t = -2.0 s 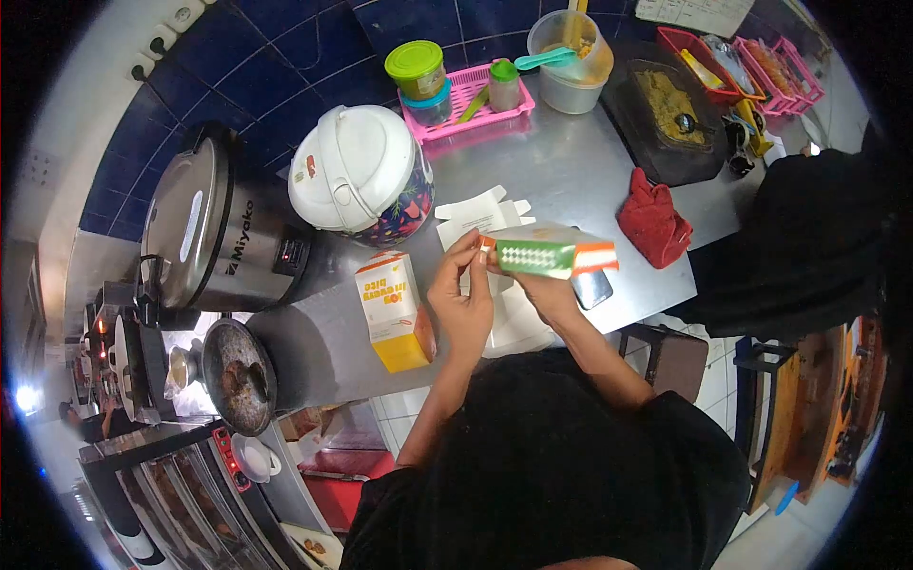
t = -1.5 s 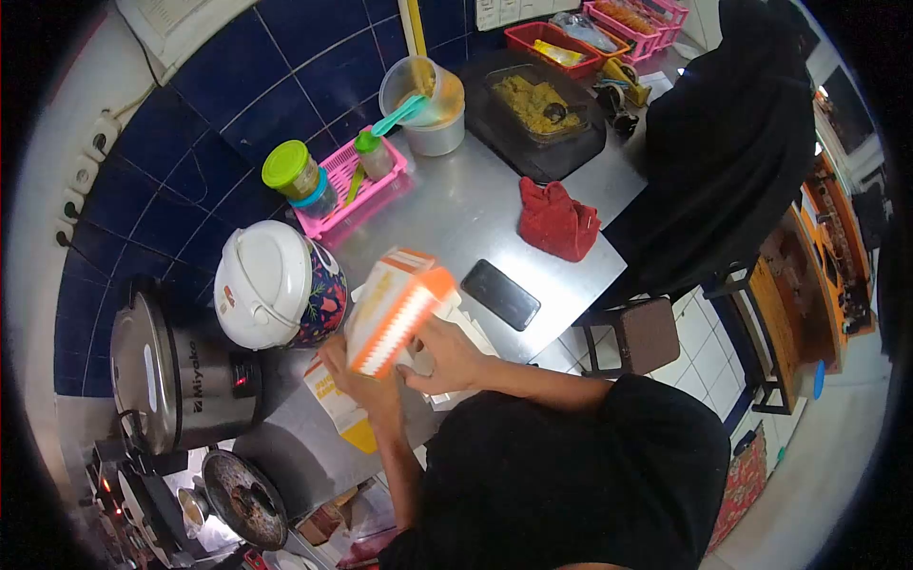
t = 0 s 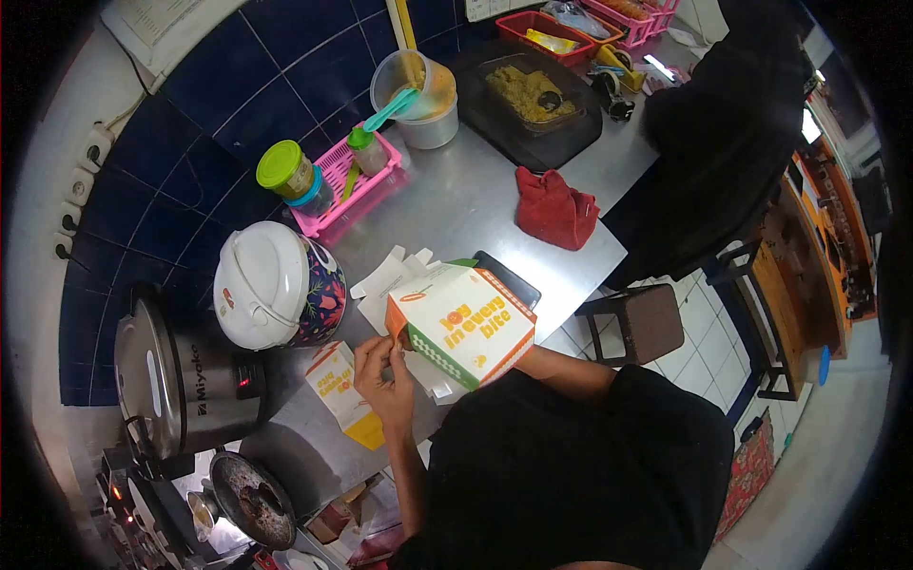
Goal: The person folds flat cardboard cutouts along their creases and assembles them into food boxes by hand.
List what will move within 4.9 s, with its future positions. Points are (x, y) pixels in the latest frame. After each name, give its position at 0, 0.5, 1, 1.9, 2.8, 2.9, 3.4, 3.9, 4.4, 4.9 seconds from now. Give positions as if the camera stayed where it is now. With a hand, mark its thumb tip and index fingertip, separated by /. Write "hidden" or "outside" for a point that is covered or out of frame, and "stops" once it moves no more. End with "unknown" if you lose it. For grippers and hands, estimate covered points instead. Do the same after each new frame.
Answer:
printed cardboard food box: (461, 325) (456, 328) (425, 349) (415, 301) (383, 323) (382, 325) (386, 323) (386, 321) (382, 312) (379, 332)
left hand: (392, 347)/(393, 341) (401, 354)/(401, 351) (398, 354)/(390, 352) (431, 351)/(426, 349) (412, 338)/(413, 337) (414, 339)/(419, 338) (426, 337)/(427, 327) (429, 332)/(427, 322) (429, 338)/(427, 337) (400, 313)/(403, 311)
right hand: (436, 339)/(432, 321) (433, 334)/(432, 317) (441, 322)/(449, 306) (444, 315)/(444, 324) (434, 326)/(435, 326) (434, 331)/(436, 330) (432, 327)/(436, 325) (435, 328)/(434, 326) (423, 330)/(426, 315) (422, 314)/(416, 307)

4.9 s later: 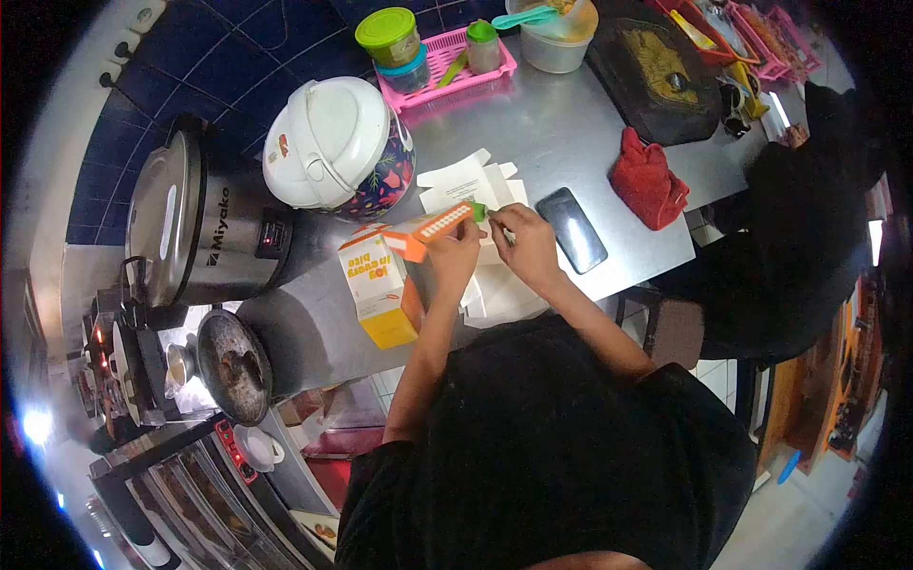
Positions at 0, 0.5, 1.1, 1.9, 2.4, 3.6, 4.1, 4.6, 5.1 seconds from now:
printed cardboard food box: (442, 228) (448, 217) (447, 212) (465, 244) (443, 238) (405, 233) (441, 300) (403, 306) (381, 314)
left hand: (471, 216)/(474, 215) (483, 225)/(483, 225) (491, 231)/(490, 224) (431, 211)/(435, 201) (433, 219)/(434, 207) (424, 236)/(415, 216) (380, 309)/(385, 290) (396, 359)/(358, 336) (397, 341)/(376, 333)
right hand: (498, 226)/(494, 216) (499, 218)/(500, 211) (498, 219)/(498, 211) (485, 228)/(486, 215) (471, 214)/(468, 207) (437, 238)/(434, 235) (413, 258)/(400, 249) (375, 270)/(357, 256) (340, 286)/(324, 274)

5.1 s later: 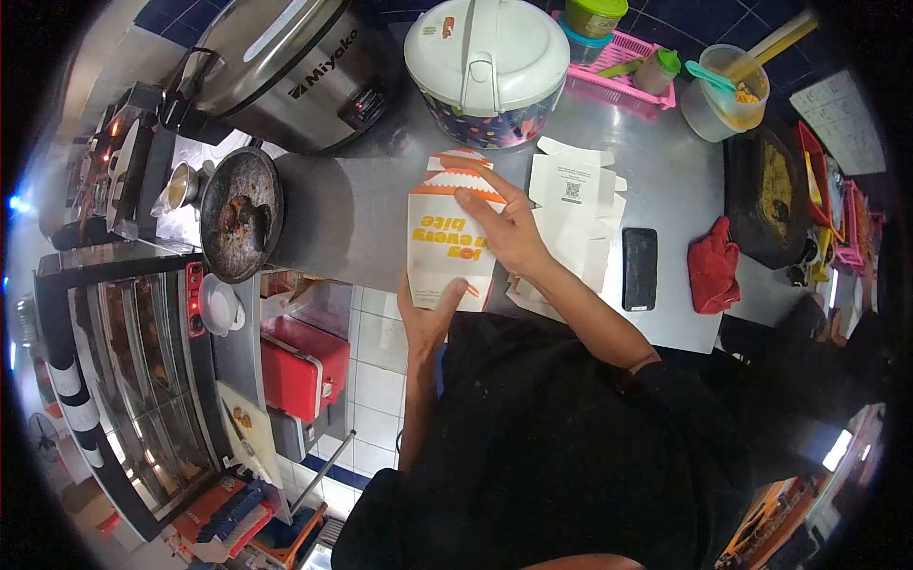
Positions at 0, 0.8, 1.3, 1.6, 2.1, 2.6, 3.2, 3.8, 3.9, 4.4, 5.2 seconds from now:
printed cardboard food box: (451, 242) (459, 198) (456, 196) (460, 198) (459, 203) (450, 211) stops
printed cardboard food box: (571, 228) (571, 228) (571, 228) (577, 225) (543, 234) (522, 238) (557, 262) (515, 273) (479, 276) (253, 334) (558, 250)
clear plastic bowl: (220, 305) (220, 305) (220, 305) (220, 305) (220, 305) (220, 305) (220, 307) (231, 352) (218, 356) stops
left hand: (460, 279)/(438, 258) (437, 211)/(412, 240) (488, 228)/(472, 188) (483, 234)/(469, 194) (474, 221)/(459, 194) (283, 271)/(271, 275) (224, 331)/(233, 333) (237, 375)/(245, 378) (223, 365)/(223, 372) (391, 304)/(371, 230) (539, 165)/(543, 167)
right hand: (459, 195)/(442, 172) (467, 167)/(482, 150) (467, 179)/(479, 157) (531, 166)/(558, 161) (578, 168)/(579, 173) (608, 179)/(611, 194) (626, 209)/(628, 216) (599, 218)/(613, 221) (571, 234)/(584, 239) (347, 287)/(366, 277) (579, 172)/(578, 166)

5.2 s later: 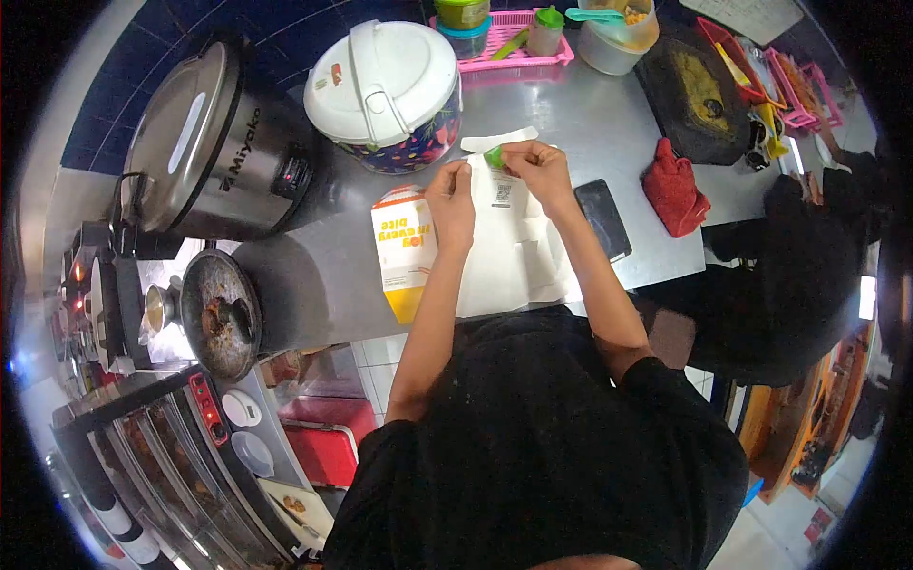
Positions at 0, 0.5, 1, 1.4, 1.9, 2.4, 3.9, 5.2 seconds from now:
printed cardboard food box: (499, 235) (510, 226) (514, 222) (522, 224) (530, 195) (557, 202) (529, 206) (569, 200)
left hand: (465, 166)/(469, 166) (477, 166)/(478, 162) (495, 168)/(495, 156) (517, 197)/(515, 168) (496, 237)/(491, 230) (490, 213)/(494, 210) (470, 195)/(454, 200) (510, 213)/(511, 209)
right hand: (504, 157)/(501, 151) (497, 165)/(495, 159) (502, 168)/(497, 155) (521, 156)/(513, 162) (505, 207)/(514, 203) (528, 211)/(524, 201) (512, 240)/(518, 207) (524, 215)/(517, 211)

